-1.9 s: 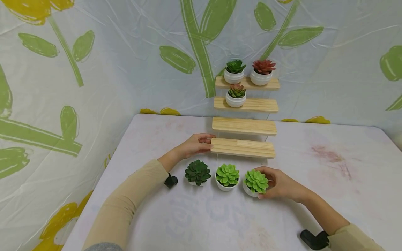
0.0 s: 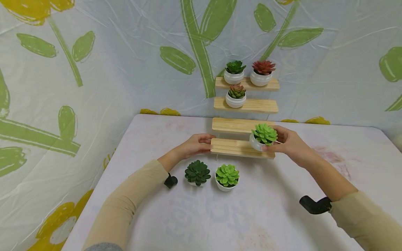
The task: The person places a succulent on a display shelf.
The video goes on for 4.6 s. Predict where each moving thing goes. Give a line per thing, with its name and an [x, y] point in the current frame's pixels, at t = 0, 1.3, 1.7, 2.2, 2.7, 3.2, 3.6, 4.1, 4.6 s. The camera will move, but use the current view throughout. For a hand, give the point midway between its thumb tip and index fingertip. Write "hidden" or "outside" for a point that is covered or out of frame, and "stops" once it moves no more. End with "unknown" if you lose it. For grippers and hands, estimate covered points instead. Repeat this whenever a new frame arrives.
light green succulent in ribbed white pot: [263, 137] [266, 102] [267, 98] stops
right hand: [269, 140] [271, 102] [272, 98] [272, 96] [277, 96] [286, 104] [281, 119] [260, 141] [243, 169]

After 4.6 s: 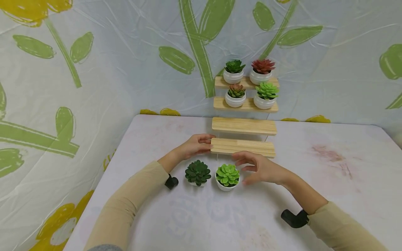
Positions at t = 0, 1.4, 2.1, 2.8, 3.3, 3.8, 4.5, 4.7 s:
light green succulent in smooth round white pot: [227, 178] [239, 143] [253, 118] stops
right hand: [244, 169] [245, 142] [258, 116] [258, 120] [264, 118] [272, 119] [269, 141] [261, 151]

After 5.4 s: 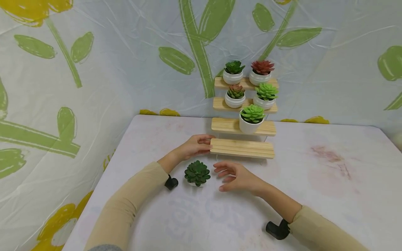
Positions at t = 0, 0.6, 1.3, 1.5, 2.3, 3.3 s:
dark green succulent in angular white pot: [197, 174] [197, 174] [199, 171] [204, 165] [225, 143] [228, 139]
right hand: [223, 177] [207, 177] [209, 172] [213, 168] [234, 146] [239, 142]

